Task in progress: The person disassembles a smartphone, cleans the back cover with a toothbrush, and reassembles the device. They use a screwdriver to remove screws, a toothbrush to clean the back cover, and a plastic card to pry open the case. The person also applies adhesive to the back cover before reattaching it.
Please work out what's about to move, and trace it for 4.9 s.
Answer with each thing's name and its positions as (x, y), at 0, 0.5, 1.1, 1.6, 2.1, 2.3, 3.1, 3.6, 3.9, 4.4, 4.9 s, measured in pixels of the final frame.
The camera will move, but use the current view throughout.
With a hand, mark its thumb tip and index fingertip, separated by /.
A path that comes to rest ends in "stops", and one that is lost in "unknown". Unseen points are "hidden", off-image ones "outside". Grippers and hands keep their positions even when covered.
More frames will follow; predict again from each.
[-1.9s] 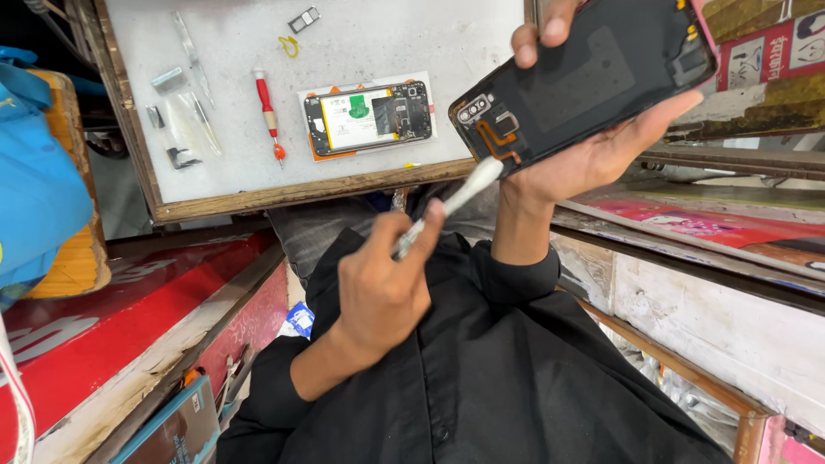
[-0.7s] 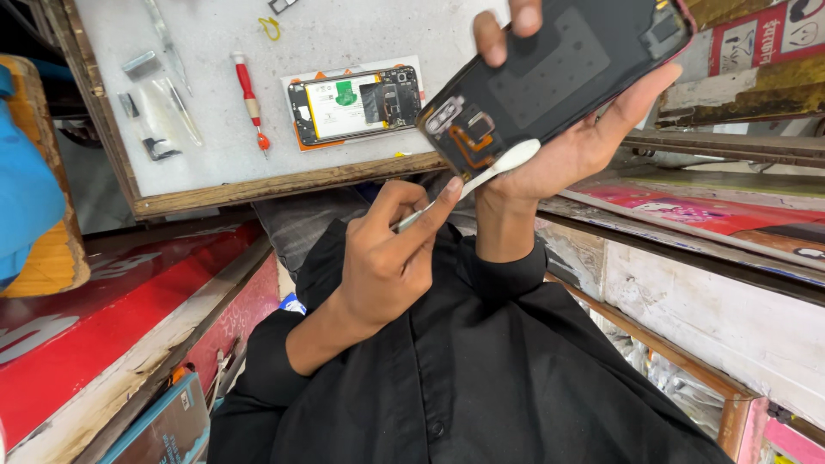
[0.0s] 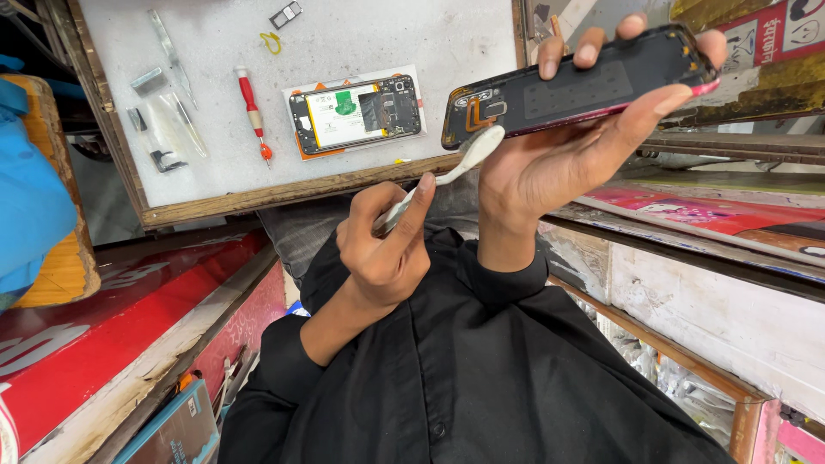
red and black phone back cover: (580, 90) (561, 103) (564, 135) (555, 129) (575, 129) (575, 130) (585, 144) (491, 137) (513, 107) (561, 250) (506, 124)
white toothbrush: (438, 182) (419, 162) (381, 162) (415, 173) (376, 177) (409, 181) (210, 111) (207, 86) (228, 89) (366, 38) outside
left hand: (414, 208)/(428, 179) (409, 201)/(421, 161) (387, 203)/(382, 168) (393, 214)/(401, 174) (378, 210)/(381, 173) (386, 218)/(395, 184) (235, 158)/(209, 123) (237, 143)/(211, 108) (248, 140)/(229, 108) (349, 67)/(355, 39) (403, 18)/outside
right hand: (670, 115)/(688, 64) (646, 136)/(665, 106) (658, 187)/(691, 141) (641, 187)/(671, 157) (667, 192)/(702, 153) (669, 195)/(702, 155) (755, 130)/(740, 17) (526, 84)/(504, 54) (525, 99)/(497, 96) (563, 251)/(575, 237) (518, 105)/(538, 104)

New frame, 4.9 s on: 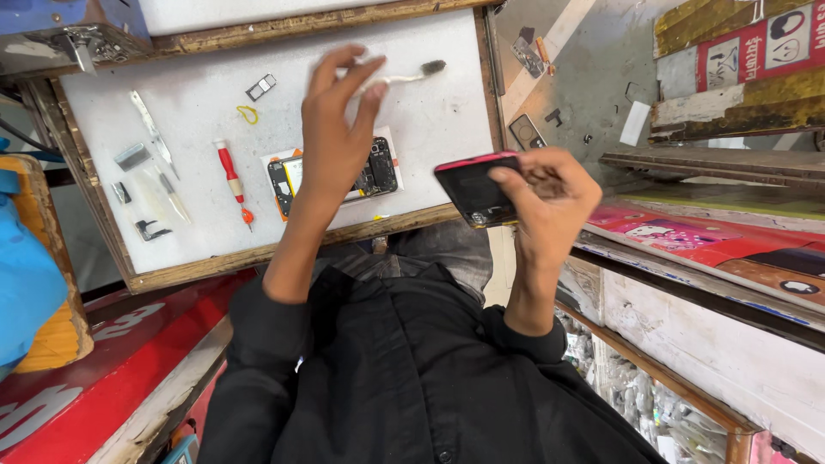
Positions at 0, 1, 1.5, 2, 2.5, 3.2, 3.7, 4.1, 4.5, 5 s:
red and black phone back cover: (483, 188) (464, 107) (460, 102) (402, 119) (359, 168) (352, 169) stops
white toothbrush: (387, 80) (366, 92) (354, 66) (319, 94) (319, 94) hidden hidden hidden hidden hidden
left hand: (379, 94)/(387, 66) (351, 108)/(345, 86) (309, 80)/(310, 60) (205, 150)/(222, 123) (355, 205)/(363, 159) (334, 201)/(353, 169) stops
right hand: (494, 171)/(513, 168) (504, 132)/(502, 118) (491, 128)/(493, 107) (445, 108)/(440, 101) (396, 135)/(388, 131) (429, 196)/(411, 187) (405, 206)/(391, 190) stops

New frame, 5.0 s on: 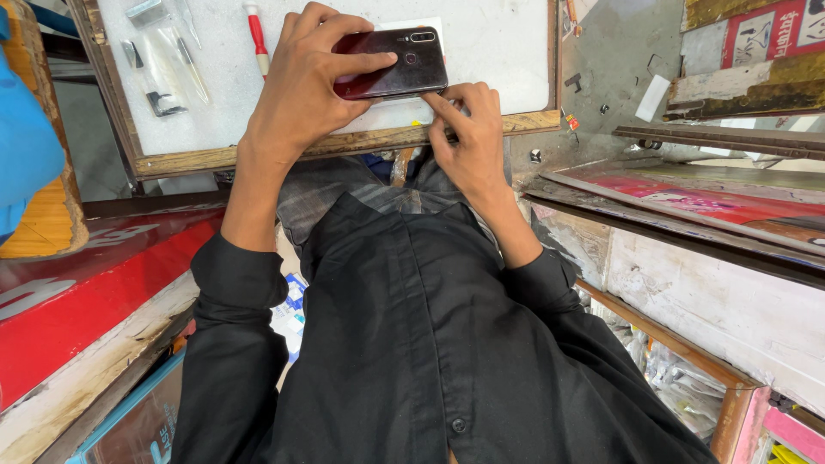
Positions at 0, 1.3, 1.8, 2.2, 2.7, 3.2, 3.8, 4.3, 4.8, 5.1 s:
left hand: (365, 99)/(387, 65) (370, 92)/(389, 61) (374, 94)/(391, 60) (367, 94)/(389, 62) (367, 93)/(387, 61) (369, 94)/(388, 62) (371, 95)/(388, 61) (374, 95)/(389, 61) (380, 95)/(389, 57) (382, 94)/(389, 54)
right hand: (439, 118)/(424, 93) (423, 128)/(417, 92) (426, 129)/(419, 91) (423, 133)/(415, 92) (434, 127)/(425, 92) (433, 128)/(421, 94) (428, 123)/(422, 94) (432, 107)/(434, 92) (426, 97)/(426, 87) (440, 93)/(442, 86)

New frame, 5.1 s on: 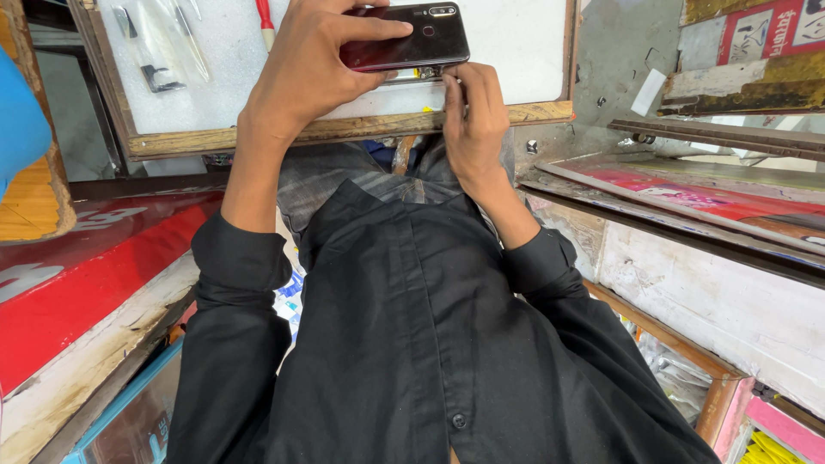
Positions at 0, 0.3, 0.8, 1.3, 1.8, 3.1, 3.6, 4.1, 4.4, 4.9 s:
red and black phone back cover: (402, 36) (402, 33) (404, 34) (403, 38) (401, 38) (387, 28) (390, 35) (417, 54) (435, 84) (443, 177)
left hand: (388, 75)/(399, 32) (387, 73)/(398, 26) (387, 69)/(401, 24) (386, 70)/(396, 30) (382, 69)/(397, 30) (374, 64)/(385, 22) (373, 68)/(385, 25) (393, 76)/(402, 31) (412, 99)/(420, 72) (436, 182)/(448, 135)
right hand: (449, 77)/(452, 69) (442, 80)/(445, 69) (433, 80)/(435, 65) (438, 106)/(427, 74) (435, 116)/(424, 74) (443, 96)/(430, 65) (453, 91)/(449, 76) (459, 84)/(463, 72) (470, 105)/(478, 110) (489, 166)/(495, 160)

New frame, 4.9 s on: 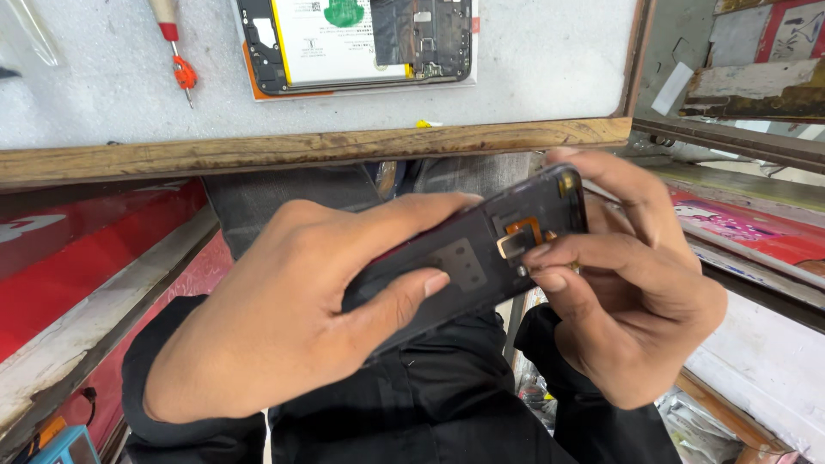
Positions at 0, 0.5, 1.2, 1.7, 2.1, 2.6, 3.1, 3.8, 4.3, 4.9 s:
red and black phone back cover: (451, 268) (464, 325) (437, 266) (437, 220) (440, 223) (446, 256) (466, 310) (414, 209) (408, 130) outside
left hand: (441, 286)/(466, 198) (448, 358)/(489, 265) (416, 260)/(447, 198) (412, 215)/(443, 170) (409, 235)/(439, 181) (417, 227)/(481, 234) (447, 277)/(494, 300) (374, 209)/(442, 200) (385, 177)/(424, 130) (392, 64)/outside
right hand: (530, 254)/(540, 242) (542, 306)/(542, 294) (484, 251)/(483, 245) (490, 207)/(491, 200) (494, 204)/(493, 197) (488, 215)/(485, 201) (493, 274)/(508, 260) (497, 215)/(497, 191) (505, 159)/(515, 153) (451, 59)/(455, 36)

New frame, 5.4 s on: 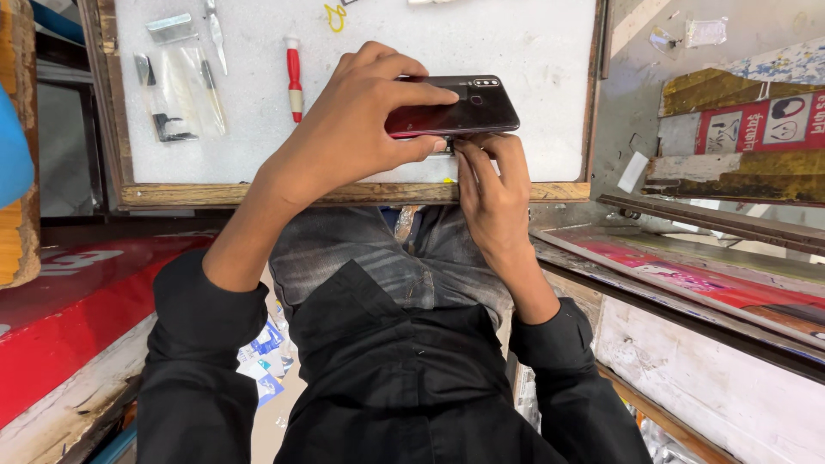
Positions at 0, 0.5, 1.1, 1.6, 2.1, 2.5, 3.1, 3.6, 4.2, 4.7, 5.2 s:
red and black phone back cover: (446, 107) (441, 108) (437, 105) (437, 108) (430, 113) (430, 114) (431, 124) (428, 122) (428, 118) (425, 120) (428, 114)
left hand: (433, 150)/(448, 99) (429, 151)/(444, 100) (424, 152)/(437, 101) (423, 152)/(437, 100) (418, 160)/(428, 103) (419, 160)/(427, 104) (410, 171)/(430, 115) (409, 178)/(430, 115) (403, 166)/(417, 114) (396, 165)/(417, 118) (393, 147)/(414, 115)
right hand: (460, 156)/(462, 141) (457, 160)/(456, 143) (456, 170)/(456, 148) (449, 176)/(451, 148) (461, 174)/(460, 145) (465, 172)/(464, 150) (510, 159)/(507, 146) (466, 167)/(499, 87) (469, 163)/(479, 105) (473, 161)/(471, 125) (475, 145)/(479, 118)

